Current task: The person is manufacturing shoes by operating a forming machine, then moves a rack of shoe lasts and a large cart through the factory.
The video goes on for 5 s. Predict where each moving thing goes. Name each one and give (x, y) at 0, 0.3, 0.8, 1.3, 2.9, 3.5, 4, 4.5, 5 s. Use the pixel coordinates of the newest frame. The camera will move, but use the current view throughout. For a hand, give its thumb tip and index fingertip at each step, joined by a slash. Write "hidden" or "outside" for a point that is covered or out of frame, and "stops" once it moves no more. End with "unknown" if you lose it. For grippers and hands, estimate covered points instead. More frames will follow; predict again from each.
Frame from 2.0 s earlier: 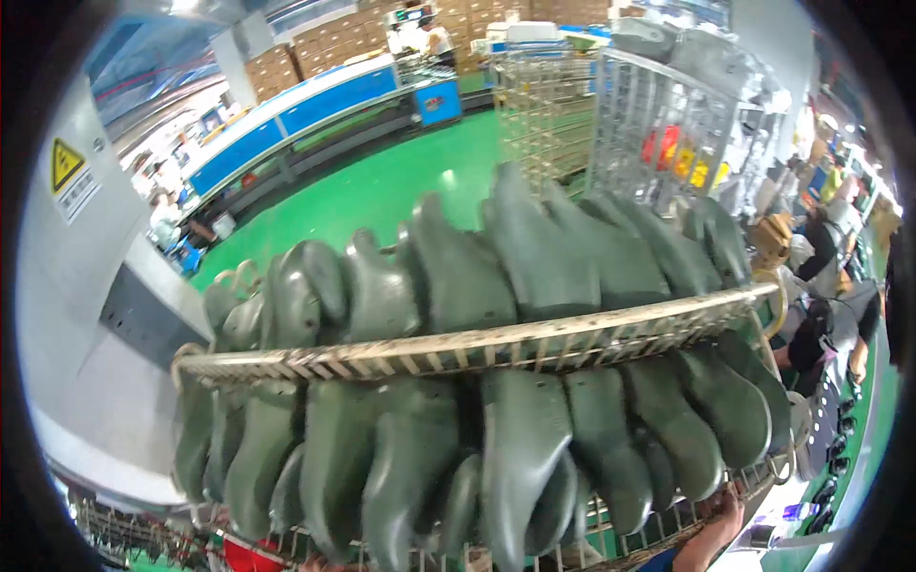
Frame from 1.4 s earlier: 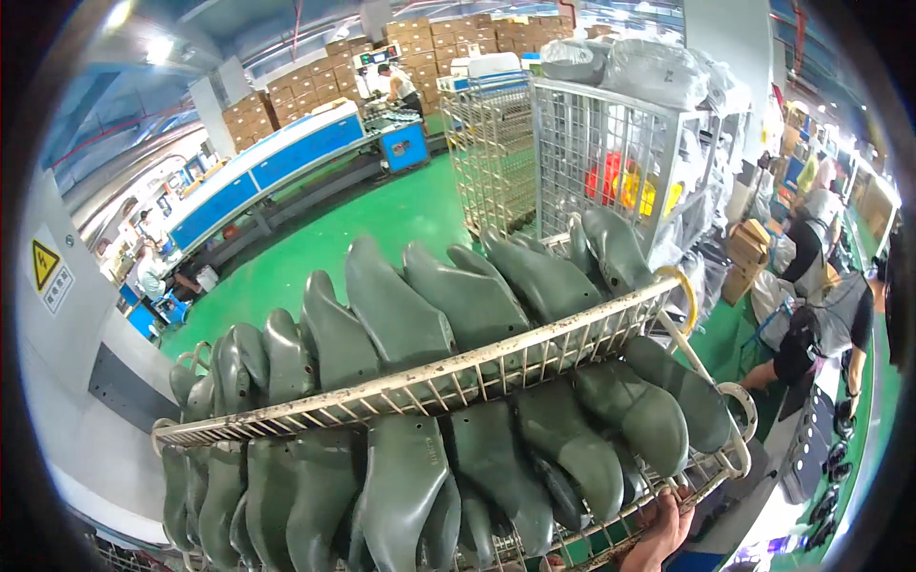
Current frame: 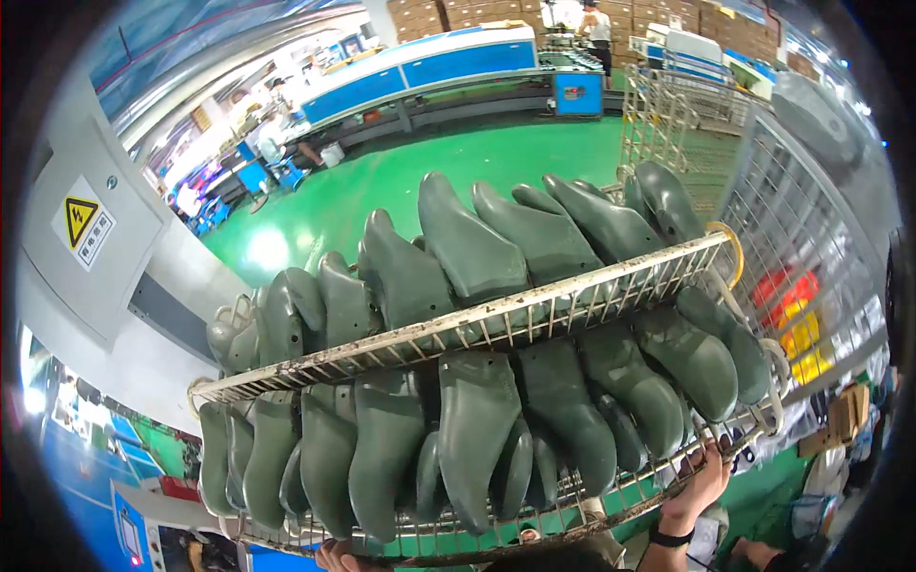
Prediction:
wire rack loaded with green shoe lasts: (479, 357) (452, 347) (441, 295) (447, 290) (473, 253) (469, 222) (762, 184) stops
left hand: (355, 553)/(343, 543) (346, 551)/(336, 544) (369, 556)/(357, 543) outside (647, 470)/(627, 482) (621, 306)/(616, 328) (675, 275)/(673, 284) (716, 238)/(715, 244) (710, 220)/(707, 223)
right hand: (715, 444)/(715, 440) (707, 394)/(709, 383) (671, 271)/(671, 267) (668, 242)/(665, 240) (538, 195)/(538, 196) (459, 171)/(457, 178) (545, 296)/(549, 299) (599, 336)/(602, 331) (675, 327)/(673, 329)

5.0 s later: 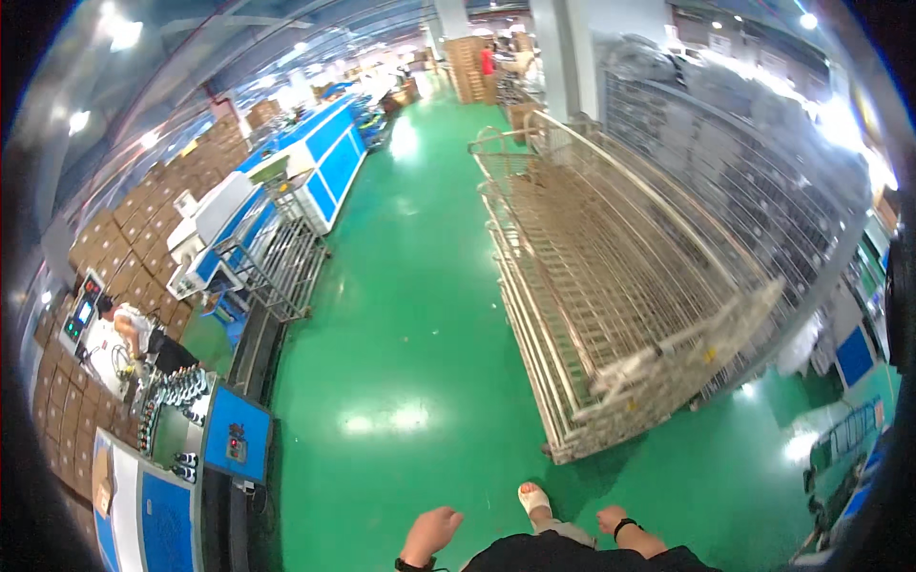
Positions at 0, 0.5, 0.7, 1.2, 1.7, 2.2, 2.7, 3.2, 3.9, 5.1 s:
empty cream wire rack cart: (623, 286) (623, 286) (623, 286) (623, 286) (638, 316) (595, 316) (562, 315) (567, 323) (586, 328) (741, 468)
left hand: (461, 514)/(454, 513) (385, 498)/(383, 498) (373, 498)/(374, 501) (317, 417)/(321, 415) (323, 332)/(325, 338) (325, 285)/(323, 293) (432, 195)/(433, 200) (520, 146)/(532, 147) (540, 162)/(545, 175) (749, 262)/(746, 271)
right hand: (596, 521)/(601, 523) (537, 464)/(542, 461) (514, 427)/(518, 427) (475, 298)/(472, 301) (511, 184)/(512, 196) (475, 225)/(467, 232) (412, 261)/(411, 263) (387, 276)/(392, 288) (382, 320)/(383, 330) (655, 482)/(651, 484)

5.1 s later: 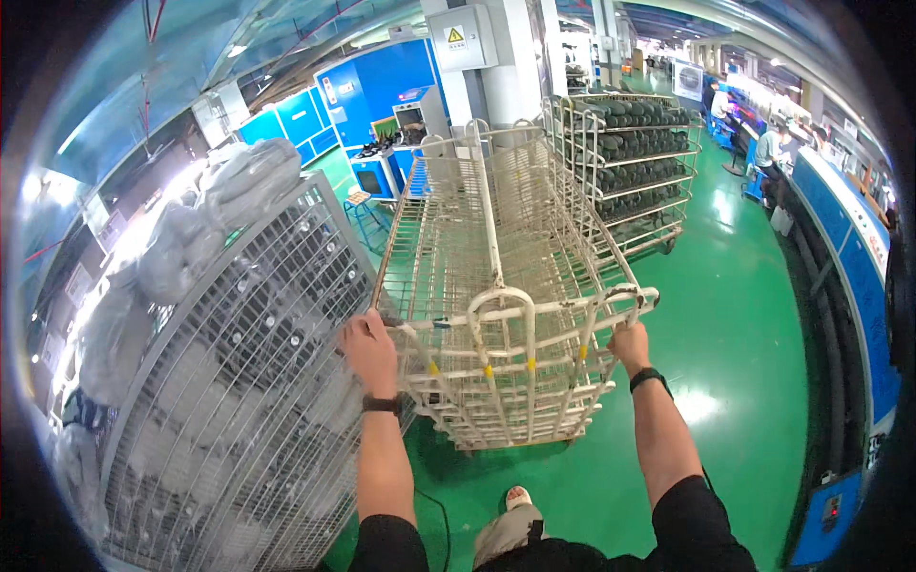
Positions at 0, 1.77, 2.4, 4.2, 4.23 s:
empty cream wire rack cart: (501, 286) (468, 181) (409, 173) (440, 187) (440, 190)
left hand: (372, 313)/(372, 322) (397, 176)/(398, 185) (325, 175)/(331, 179) (329, 166)/(332, 163) (328, 166)/(332, 163)
right hand: (619, 323)/(616, 328) (571, 209)/(569, 212) (429, 220)/(429, 229) (401, 224)/(409, 228) (400, 225)/(408, 230)

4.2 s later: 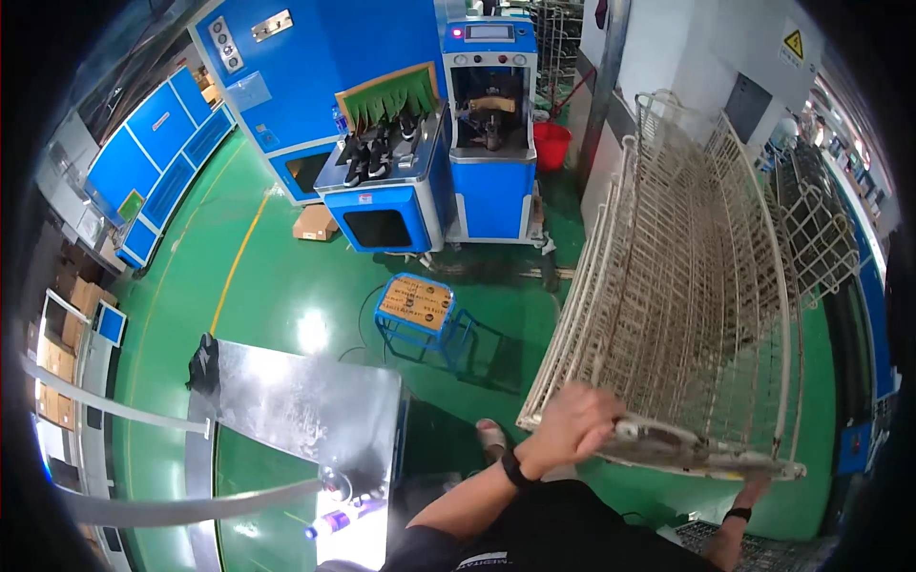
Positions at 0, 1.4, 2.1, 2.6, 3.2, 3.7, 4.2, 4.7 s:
empty cream wire rack cart: (680, 300) (556, 71) stops
black sneaker with white trim: (378, 160) (378, 160) (378, 160) (387, 153) (414, 114) (472, 85) (503, 88) (499, 96)
green shoe last: hidden hidden hidden (386, 158) (406, 131) (452, 117) (502, 107) hidden
left hand: (609, 422)/(622, 407) (520, 273)/(514, 274) (430, 228)/(424, 232) (392, 175)/(374, 174) (414, 138)/(421, 144) (467, 114)/(462, 126) (468, 116)/(474, 123) (471, 145)/(470, 151)
right hand: (765, 467)/(765, 462) (580, 415)/(575, 417) (578, 354)/(571, 358) (528, 235)/(532, 241) (442, 123)/(457, 124) (476, 106)/(494, 89) (525, 103)/(516, 111) (499, 112)/(510, 98)

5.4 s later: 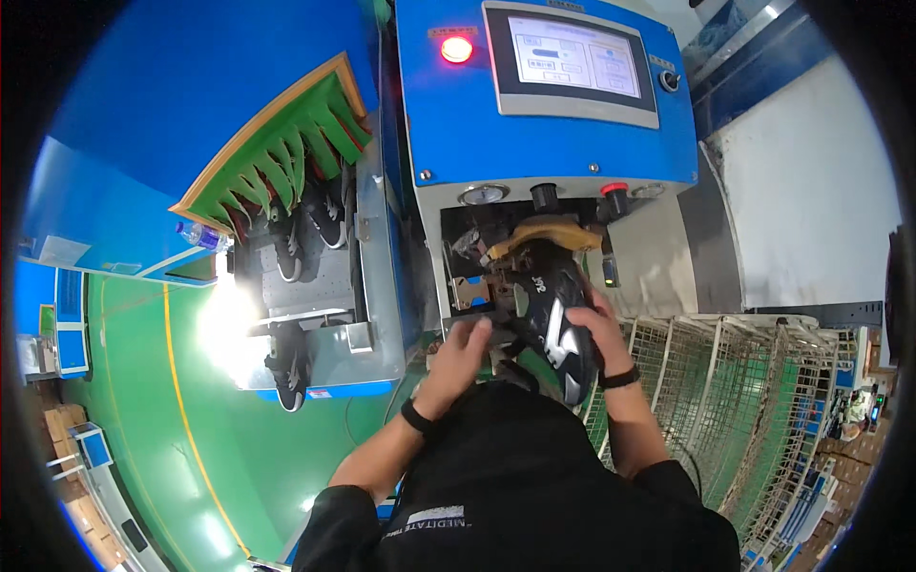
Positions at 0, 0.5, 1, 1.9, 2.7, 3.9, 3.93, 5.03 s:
black sneaker with white trim: (558, 322) (578, 348) (570, 299) (543, 284) (487, 388) (509, 369) (498, 372) (326, 356)
black sneaker with white trim: (289, 368) (289, 368) (289, 368) (289, 368) (289, 368) (289, 368) (289, 368) (282, 322)
green shoe last: hidden (558, 318) hidden hidden (538, 302) (788, 345) (788, 345) hidden
left hand: (486, 327)/(486, 336) (538, 387)/(535, 375) (506, 362)/(502, 352) (498, 350)/(493, 353) (488, 394)/(471, 379) (474, 390)/(471, 364) (452, 392)/(454, 366) (300, 357)/(278, 327)
right hand: (570, 314)/(566, 272) (598, 339)/(576, 319) (556, 296)/(576, 238) (534, 310)/(559, 266) (535, 323)/(551, 291) (793, 343)/(784, 331) (799, 354)/(791, 338) (411, 393)/(410, 311)

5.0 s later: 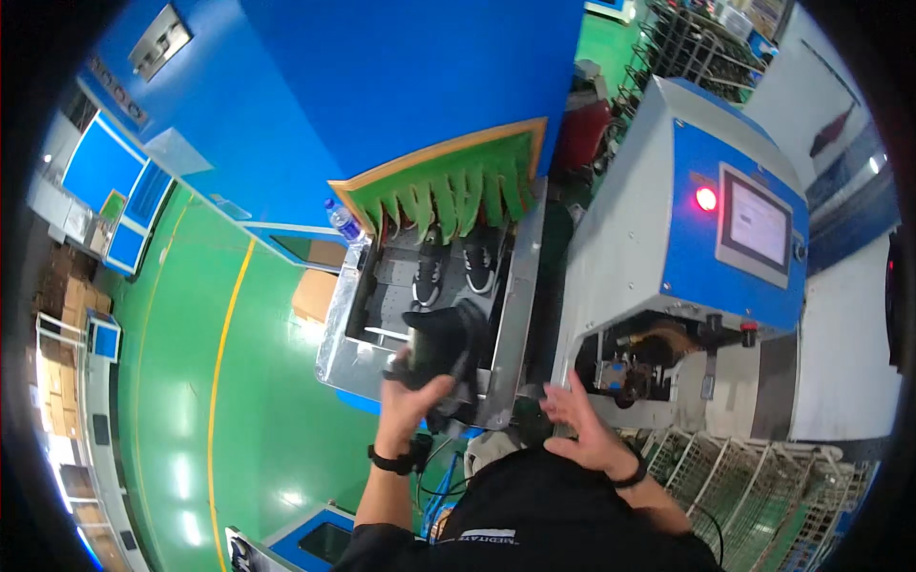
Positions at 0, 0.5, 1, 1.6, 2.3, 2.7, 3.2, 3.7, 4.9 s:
black sneaker with white trim: (441, 343) (640, 449) (665, 403) (659, 402) (661, 444) (669, 402) (653, 377) (663, 396) (612, 434)
green shoe last: (421, 347) hidden hidden hidden hidden hidden hidden hidden (784, 537)
left hand: (455, 382)/(434, 346) (604, 457)/(596, 458) (613, 421)/(607, 431) (611, 417)/(611, 428) (644, 473)/(620, 462) (630, 430)/(616, 421) (598, 416)/(588, 416) (633, 417)/(623, 430) (629, 427)/(614, 421)
right hand: (548, 443)/(567, 374) (654, 439)/(636, 429) (668, 395)/(690, 354) (655, 398)/(685, 356) (672, 432)/(675, 405) (672, 392)/(700, 351) (649, 370)/(673, 331) (647, 427)/(676, 398) (788, 531)/(789, 537)

